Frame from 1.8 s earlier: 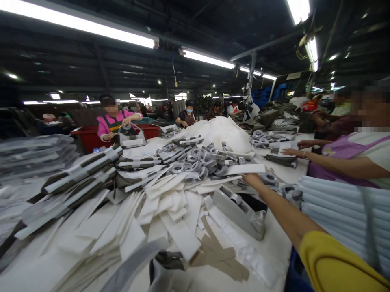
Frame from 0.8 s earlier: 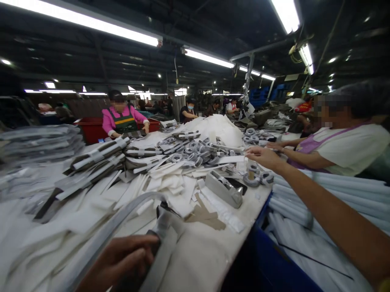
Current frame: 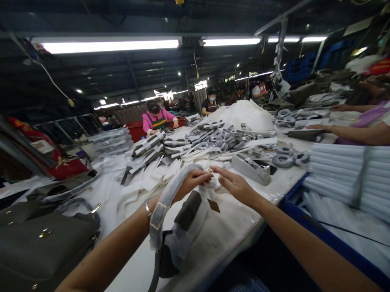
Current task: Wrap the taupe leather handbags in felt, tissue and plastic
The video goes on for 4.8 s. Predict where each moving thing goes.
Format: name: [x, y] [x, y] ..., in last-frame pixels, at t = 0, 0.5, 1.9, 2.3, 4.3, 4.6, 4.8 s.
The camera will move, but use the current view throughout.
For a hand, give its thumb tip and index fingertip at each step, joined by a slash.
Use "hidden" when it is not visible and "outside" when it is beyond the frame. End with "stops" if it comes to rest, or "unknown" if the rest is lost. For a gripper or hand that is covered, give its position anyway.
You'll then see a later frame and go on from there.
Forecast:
wrapped taupe handbag: [183, 225] [182, 224] [181, 229] [182, 223] [185, 210] hidden hidden
brown hang tag: [214, 206] [209, 202] [205, 196] [191, 231] hidden hidden hidden
left hand: [213, 175]/[214, 179] [206, 170]/[206, 173] [205, 172]/[206, 179] [152, 207]/[152, 213] unknown
right hand: [217, 178]/[211, 167] [224, 183]/[219, 183] [205, 194]/[202, 192] [185, 235]/[185, 225] [157, 253]/[152, 245] [204, 162]/[199, 161] [218, 150]/[218, 147]

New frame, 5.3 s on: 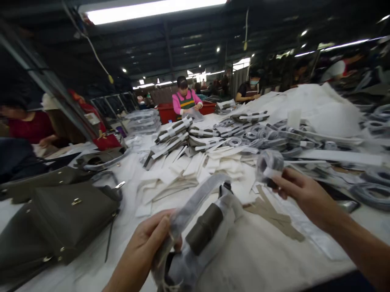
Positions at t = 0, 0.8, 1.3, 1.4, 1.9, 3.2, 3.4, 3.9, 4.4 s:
wrapped taupe handbag: hidden outside [213, 279] [216, 282] [216, 291] outside outside outside outside
coiled strap in plastic: [269, 166] [191, 233] [187, 221] [191, 227] [193, 237] [214, 227] [214, 232] [202, 239] [203, 243]
tan paper strip: hidden hidden [261, 215] [260, 213] [267, 216] [178, 216] [178, 221] [182, 243] [190, 256]
right hand: [266, 169]/[261, 170] [177, 262]/[174, 247] [269, 220]/[265, 214] [270, 222]/[268, 216] [276, 222]/[275, 222] unknown

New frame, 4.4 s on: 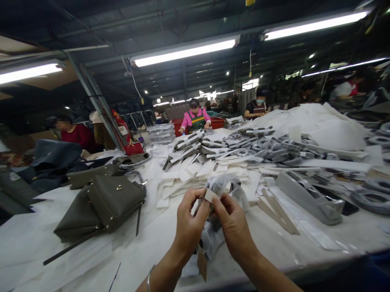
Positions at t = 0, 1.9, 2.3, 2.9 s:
wrapped taupe handbag: [212, 231] [229, 218] [227, 217] [216, 219]
coiled strap in plastic: [218, 188] [210, 189] stops
tan paper strip: [211, 195] [204, 197] [203, 197] [208, 193]
left hand: [208, 198]/[209, 196] [208, 198]/[200, 189] [206, 197]/[198, 187] [210, 197]/[207, 189]
right hand: [214, 196]/[210, 196] [325, 184]/[325, 194] unknown

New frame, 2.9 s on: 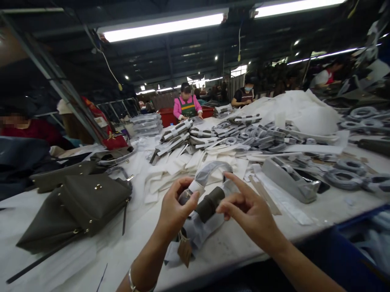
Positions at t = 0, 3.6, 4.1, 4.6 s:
taupe leather handbag with gold clasp: [94, 199] [98, 199] [115, 202] [197, 239]
left hand: [198, 192]/[194, 183] [91, 195]/[79, 198] [120, 217]/[118, 207] outside/[216, 288]

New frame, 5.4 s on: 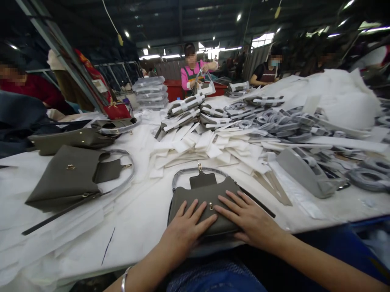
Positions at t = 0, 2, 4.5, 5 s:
white tissue sheet: hidden [141, 157] [206, 195] [205, 200]
left hand: [196, 233]/[215, 215] [215, 223]/[221, 212] unknown
right hand: [235, 228]/[215, 207] [153, 148]/[153, 149] [220, 215]/[207, 204] [221, 225]/[207, 204]

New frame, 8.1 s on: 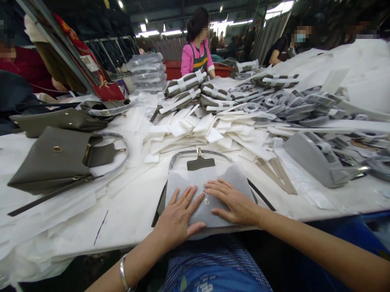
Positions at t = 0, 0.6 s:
right hand: [213, 210]/[204, 191] [214, 209]/[206, 203]

